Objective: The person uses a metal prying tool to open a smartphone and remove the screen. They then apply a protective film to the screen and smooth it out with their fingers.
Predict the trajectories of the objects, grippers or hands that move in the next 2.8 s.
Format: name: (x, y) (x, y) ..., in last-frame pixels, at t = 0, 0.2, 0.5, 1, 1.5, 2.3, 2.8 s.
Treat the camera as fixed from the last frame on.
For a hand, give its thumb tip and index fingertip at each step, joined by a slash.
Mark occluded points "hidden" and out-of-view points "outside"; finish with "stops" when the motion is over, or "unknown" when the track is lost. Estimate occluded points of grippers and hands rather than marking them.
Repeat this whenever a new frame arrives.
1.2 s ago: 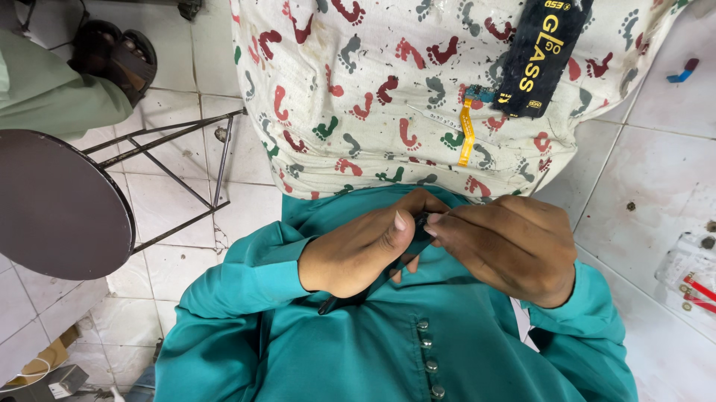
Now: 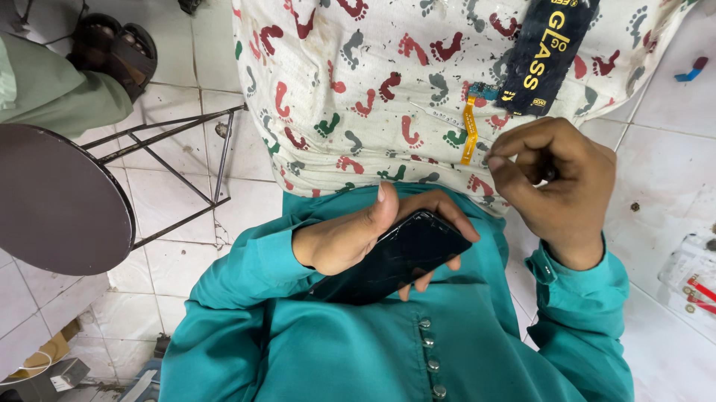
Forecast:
black smartphone with cracked screen: (392, 260) (398, 262) (406, 268) (408, 278) (407, 275) (409, 274) (408, 263)
left hand: (374, 184)/(469, 238) (380, 173)/(476, 246) (391, 175)/(489, 258) (385, 188)/(486, 286) (389, 198)/(484, 286) (389, 196)/(484, 282) (389, 173)/(483, 259)
right hand: (502, 162)/(509, 155) (487, 155)/(491, 147) (473, 158)/(480, 145) (464, 155)/(465, 140) (462, 163)/(459, 148) (462, 171)/(458, 153) (453, 167)/(445, 148)

